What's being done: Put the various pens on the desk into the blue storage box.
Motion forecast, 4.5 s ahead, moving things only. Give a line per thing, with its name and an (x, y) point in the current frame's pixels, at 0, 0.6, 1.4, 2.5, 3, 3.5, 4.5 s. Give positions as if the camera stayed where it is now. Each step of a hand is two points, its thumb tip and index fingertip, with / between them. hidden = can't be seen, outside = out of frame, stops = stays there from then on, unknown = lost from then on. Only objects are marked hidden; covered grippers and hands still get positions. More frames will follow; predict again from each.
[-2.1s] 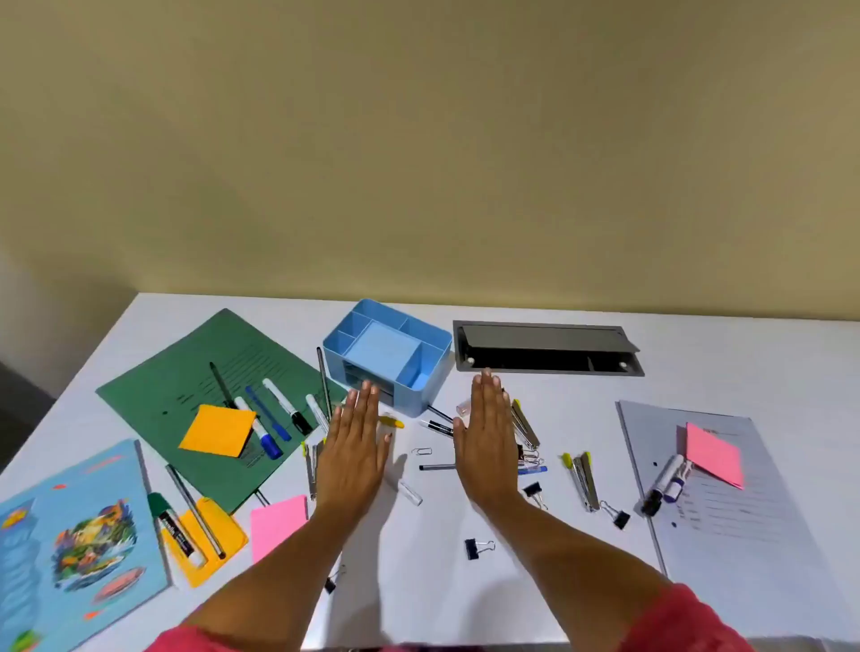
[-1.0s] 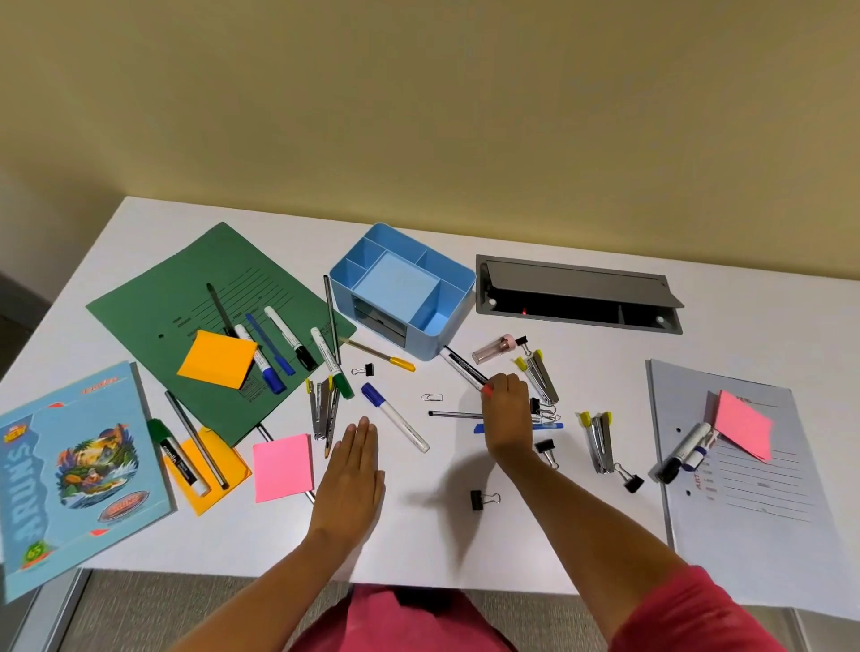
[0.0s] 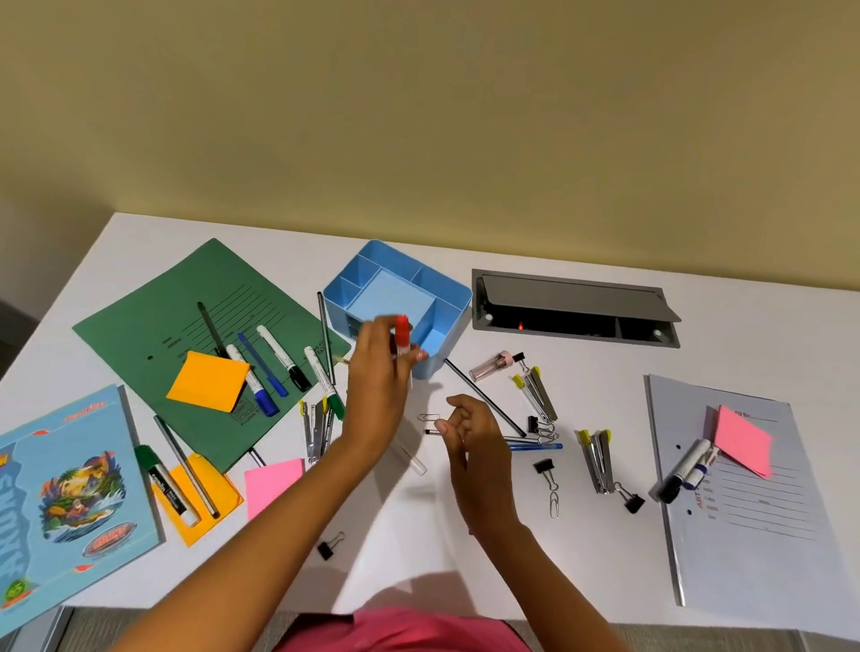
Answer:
red-capped marker: (402, 339) (440, 307) (438, 298) stops
blue-capped white marker: (403, 450) (403, 450) (412, 408) (435, 303) (446, 304) stops
black-capped white marker: (684, 470) (684, 470) (684, 470) (684, 470) (684, 470) (695, 458) (504, 457)
left hand: (418, 347)/(408, 328) (444, 306)/(431, 300) (425, 301)/(427, 291) (442, 311)/(434, 301) (444, 311)/(432, 281) (446, 371)/(447, 343) (491, 451)/(502, 438)
right hand: (442, 418)/(445, 401) (426, 437)/(430, 424) (425, 436)/(430, 430) (545, 438)/(545, 425) (635, 465)/(648, 459) (672, 464)/(706, 485) (495, 452)/(489, 457)

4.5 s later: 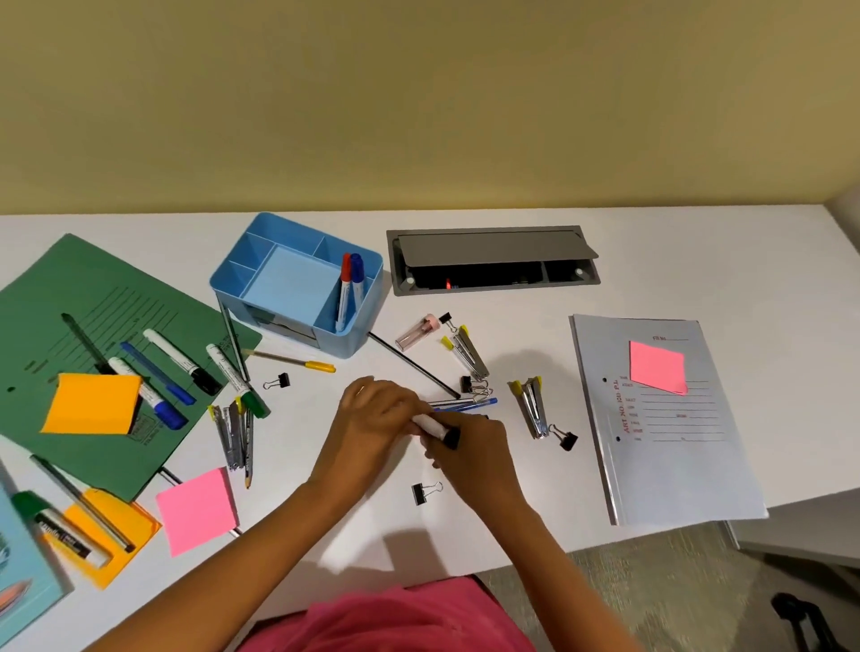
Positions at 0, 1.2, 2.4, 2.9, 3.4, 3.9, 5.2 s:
black-capped white marker: (433, 428) (303, 366) (360, 282) (354, 293) stops
green-capped white marker: (236, 380) (236, 380) (236, 380) (222, 368) (230, 372) (332, 292) hidden
blue-capped white marker: (148, 393) (148, 393) (148, 393) (141, 387) (149, 395) (174, 369) (329, 259)
orange sticky note pad: (91, 403) (91, 403) (91, 403) (91, 403) (78, 400) (99, 429) (99, 429)
left hand: (419, 424)/(428, 408) (308, 391)/(307, 375) (207, 399)/(207, 398) (162, 445)/(153, 402) (147, 430)/(162, 399) (172, 381)/(164, 362) (331, 253)/(320, 223)
right hand: (422, 424)/(417, 430) (340, 287)/(355, 272) (342, 280)/(358, 264) (243, 403)/(239, 398) (253, 381)/(255, 382) (348, 289)/(357, 279) (402, 317)/(410, 305)

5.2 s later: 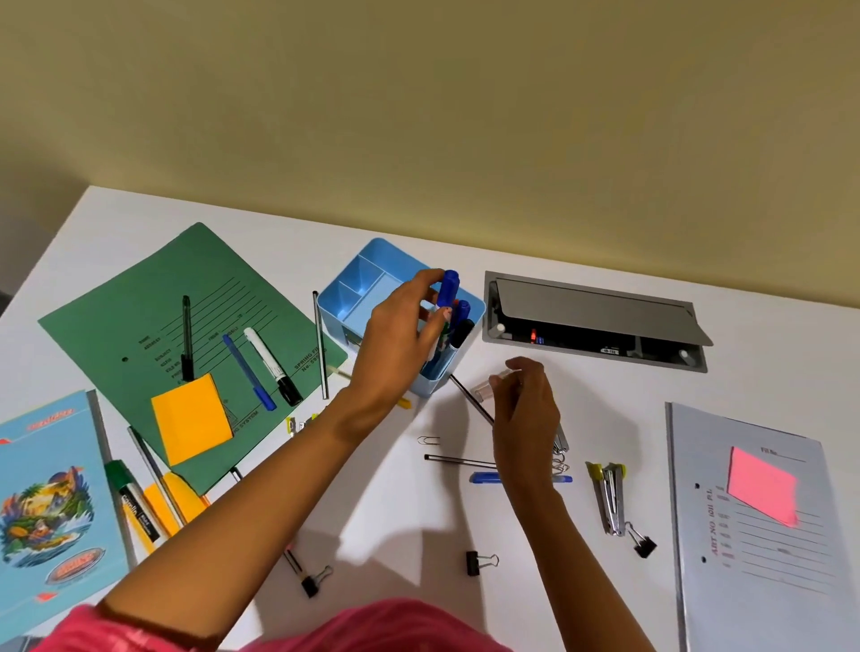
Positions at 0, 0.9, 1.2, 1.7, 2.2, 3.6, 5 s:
blue-capped white marker: (442, 309) (446, 337) (446, 337) (446, 337) (446, 337) (446, 337) hidden
black-capped white marker: (271, 366) (271, 366) (271, 366) (294, 369) (395, 387) (430, 345) (430, 345)
green-capped marker with black label: (136, 503) (136, 503) (136, 503) (136, 503) (136, 503) (138, 490) (436, 350)
left hand: (447, 304)/(441, 272) (394, 337)/(384, 328) (299, 367)/(247, 373) (291, 384)/(278, 393) (389, 399)/(366, 392) (148, 512)/(131, 525) (413, 364)/(419, 344)
right hand: (500, 380)/(509, 368) (480, 395)/(488, 380) (396, 407)/(403, 397) (370, 418)/(371, 405) (386, 395)/(400, 366) (418, 404)/(417, 380) (430, 350)/(446, 331)

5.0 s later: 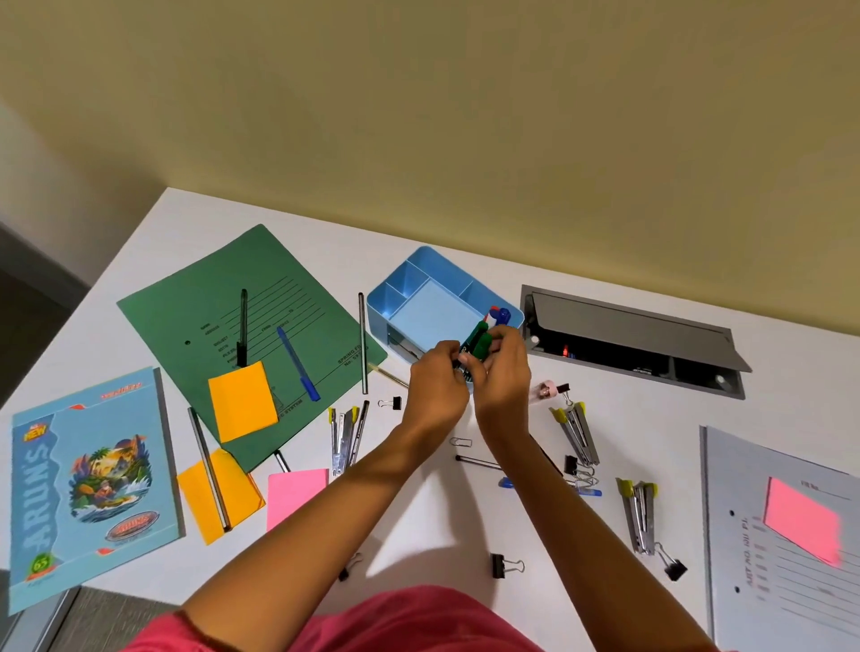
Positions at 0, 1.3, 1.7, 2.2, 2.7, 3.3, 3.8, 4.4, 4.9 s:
green-capped marker with black label: (477, 352) (470, 352) (484, 362) (499, 363) stops
blue ballpoint pen: (551, 488) (551, 488) (551, 488) (548, 502) (537, 509) (459, 510) (431, 298) (404, 279) (409, 310)
blue storage box: (442, 313) (442, 313) (442, 313) (442, 313) (442, 313) (442, 313) (442, 313) (450, 324) (458, 328)
left hand: (455, 363)/(461, 345) (437, 369)/(444, 347) (425, 373)/(437, 355) (401, 482)/(417, 461) (425, 522)/(424, 478) (438, 495)/(449, 493) (414, 401)/(435, 362) (442, 372)/(446, 365) (480, 390)/(474, 377)
right hand: (471, 351)/(488, 334) (468, 334)/(472, 330) (480, 350)/(489, 324) (542, 504)/(534, 484) (534, 489)/(533, 489) (460, 470)/(463, 441) (446, 279)/(447, 264) (410, 276)/(398, 254) (412, 298)/(403, 281)

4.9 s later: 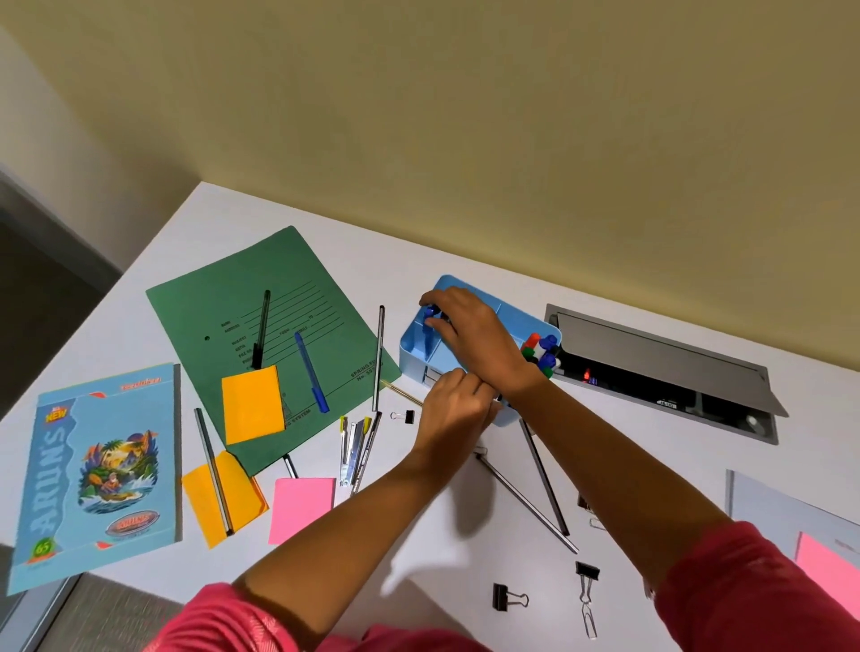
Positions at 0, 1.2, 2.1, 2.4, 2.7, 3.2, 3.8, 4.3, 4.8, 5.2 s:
blue ballpoint pen: (429, 329) (390, 346) (390, 346) (390, 346) (390, 346) (390, 346) (390, 346) (390, 346) (409, 333) (423, 335)
blue ballpoint pen: (312, 372) (333, 410) (311, 414) (321, 421) (341, 416) (358, 411) (418, 398) (429, 333) (416, 331) (431, 341)
yellow ballpoint pen: (406, 397) (406, 397) (426, 350) (435, 329) (419, 327) (405, 343) (406, 346) (406, 346) (412, 336) (414, 343)
orange sticky note pad: (253, 405) (253, 405) (231, 438) stops
left hand: (494, 414)/(489, 400) (320, 428)/(328, 411) (309, 419)/(320, 410) (324, 423)/(335, 417) (340, 410)/(352, 411) (353, 410)/(365, 408) (376, 392)/(381, 372) (414, 345)/(402, 320) (410, 335)/(420, 320) (410, 335)/(417, 322)
right hand: (432, 314)/(424, 296) (381, 425)/(373, 421) (423, 421)/(427, 421) (447, 335)/(442, 321) (421, 331)/(417, 334) (412, 345)/(416, 340) (422, 390)/(426, 360) (446, 319)/(446, 300) (422, 339)/(427, 322) (428, 342)/(431, 326)

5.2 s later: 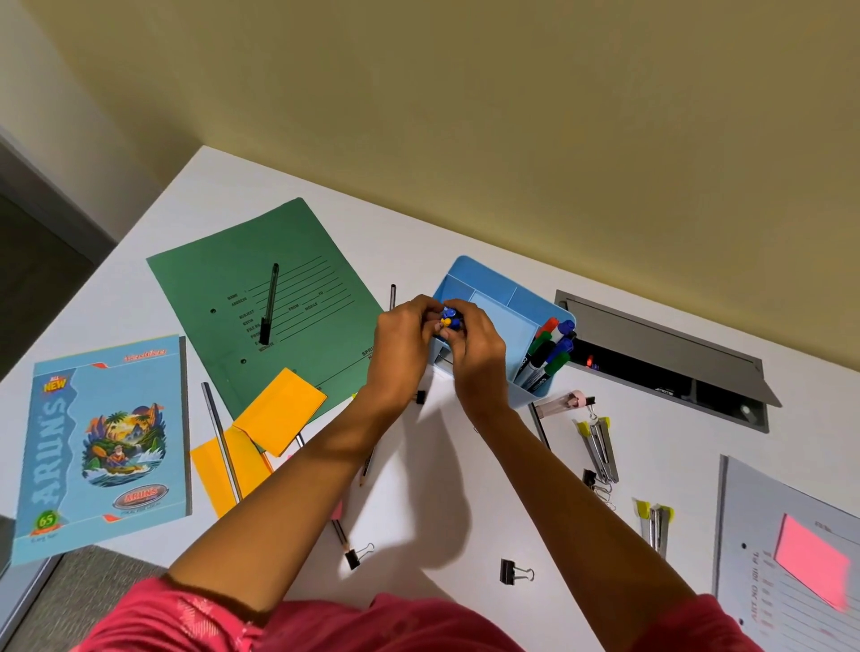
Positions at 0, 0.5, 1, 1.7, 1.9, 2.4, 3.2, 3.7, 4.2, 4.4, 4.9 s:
black ballpoint pen: (270, 304) (270, 304) (271, 300) (378, 333) (421, 288) (450, 300) (439, 320) hidden hidden hidden hidden
black and silver striped pencil: (392, 298) (392, 298) (392, 298) (392, 298) (392, 298) (392, 298) (392, 298) (394, 325) (392, 328) (395, 350) (450, 400)
left hand: (432, 314)/(439, 302) (320, 323)/(318, 318) (267, 336)/(245, 330) (381, 337)/(373, 326) (374, 286)/(394, 287) (427, 340)/(434, 304) (431, 348)/(435, 308) (388, 354)/(381, 353) (371, 358)/(357, 362) (374, 362)/(369, 363) (459, 398)/(454, 389)
right hand: (450, 322)/(453, 306) (445, 319)/(450, 301) (387, 378)/(384, 363) (387, 326)/(379, 315) (439, 286)/(438, 278) (460, 292)/(450, 281) (445, 317)/(440, 314) (478, 382)/(486, 366) (474, 442)/(468, 431) (478, 459)/(473, 447) (457, 388)/(455, 388)

